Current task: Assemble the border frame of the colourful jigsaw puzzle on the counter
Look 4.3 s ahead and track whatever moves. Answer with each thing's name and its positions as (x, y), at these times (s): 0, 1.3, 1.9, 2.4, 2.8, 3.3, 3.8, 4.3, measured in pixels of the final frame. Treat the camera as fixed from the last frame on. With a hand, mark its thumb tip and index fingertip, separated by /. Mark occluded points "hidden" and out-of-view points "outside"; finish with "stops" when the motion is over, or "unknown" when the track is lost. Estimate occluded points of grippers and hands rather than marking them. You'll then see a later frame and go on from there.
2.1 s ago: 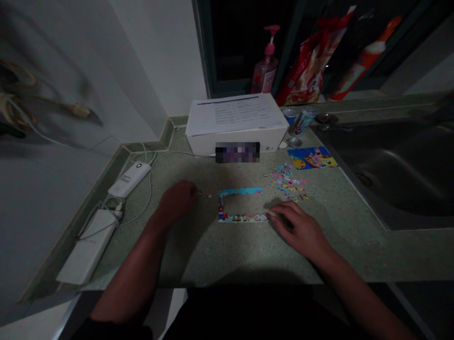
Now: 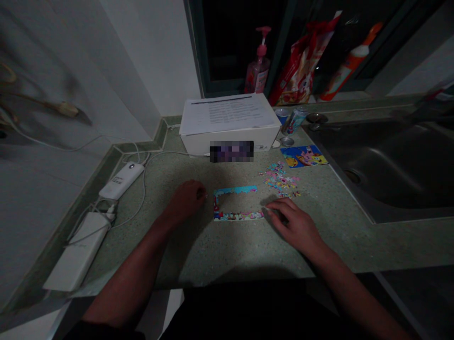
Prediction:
small pink jigsaw piece: (204, 195) (243, 220) (243, 222) (247, 233) (262, 207) (258, 207) stops
left hand: (203, 195)/(205, 195) (244, 226)/(246, 213) (244, 230)/(248, 203) (244, 240)/(257, 209) (251, 237)/(258, 228) (258, 251)/(262, 230) (257, 250)/(262, 231) (257, 246)/(261, 232)
right hand: (270, 213)/(265, 209) (250, 228)/(239, 221) (249, 229)/(242, 225) (251, 238)/(244, 236) (266, 207)/(264, 207) (260, 207)/(258, 208) (261, 208)/(259, 209) (262, 201)/(261, 205)

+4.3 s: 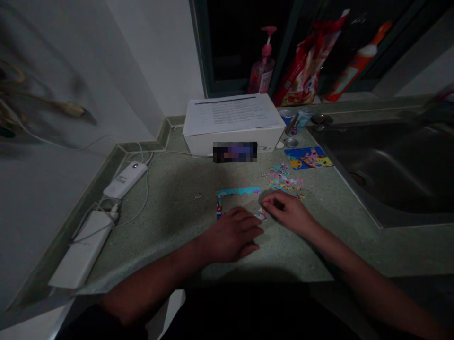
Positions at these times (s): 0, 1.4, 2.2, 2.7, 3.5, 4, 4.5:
small white and dark jigsaw piece: (198, 195) (244, 212) (259, 202) stops
left hand: (260, 248)/(264, 234) (244, 213)/(242, 213) (265, 252)/(267, 229) (263, 252)/(266, 228) (238, 210)/(236, 212) (208, 176)/(207, 180) (213, 179)/(212, 181)
right hand: (265, 203)/(264, 207) (249, 215)/(246, 212) (261, 200)/(258, 200) (260, 202)/(258, 201) (293, 176)/(288, 175) (290, 171)/(282, 170) (299, 175)/(285, 173)

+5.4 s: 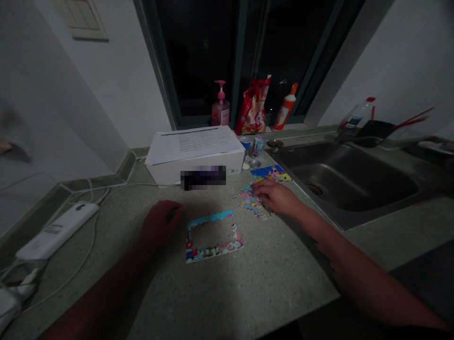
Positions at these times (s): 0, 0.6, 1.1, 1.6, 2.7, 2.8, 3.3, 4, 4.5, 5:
right hand: (263, 195)/(253, 199) (262, 199)/(247, 198) (255, 201)/(239, 200) (271, 187)/(258, 183) (272, 196)/(267, 196) (272, 196)/(268, 197) (267, 204)/(269, 203) (269, 204)/(266, 204) (262, 201)/(258, 198) (266, 205)/(265, 204)

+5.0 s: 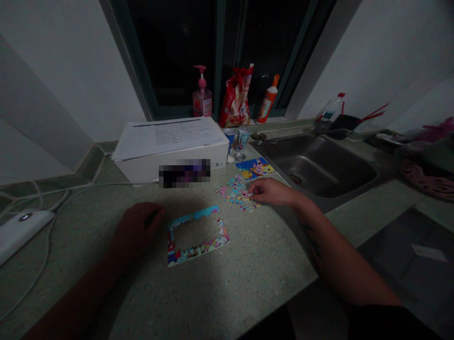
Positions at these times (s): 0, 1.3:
small pale jigsaw piece: (249, 195) (266, 200)
right hand: (251, 198)/(250, 197) (269, 200)/(266, 201)

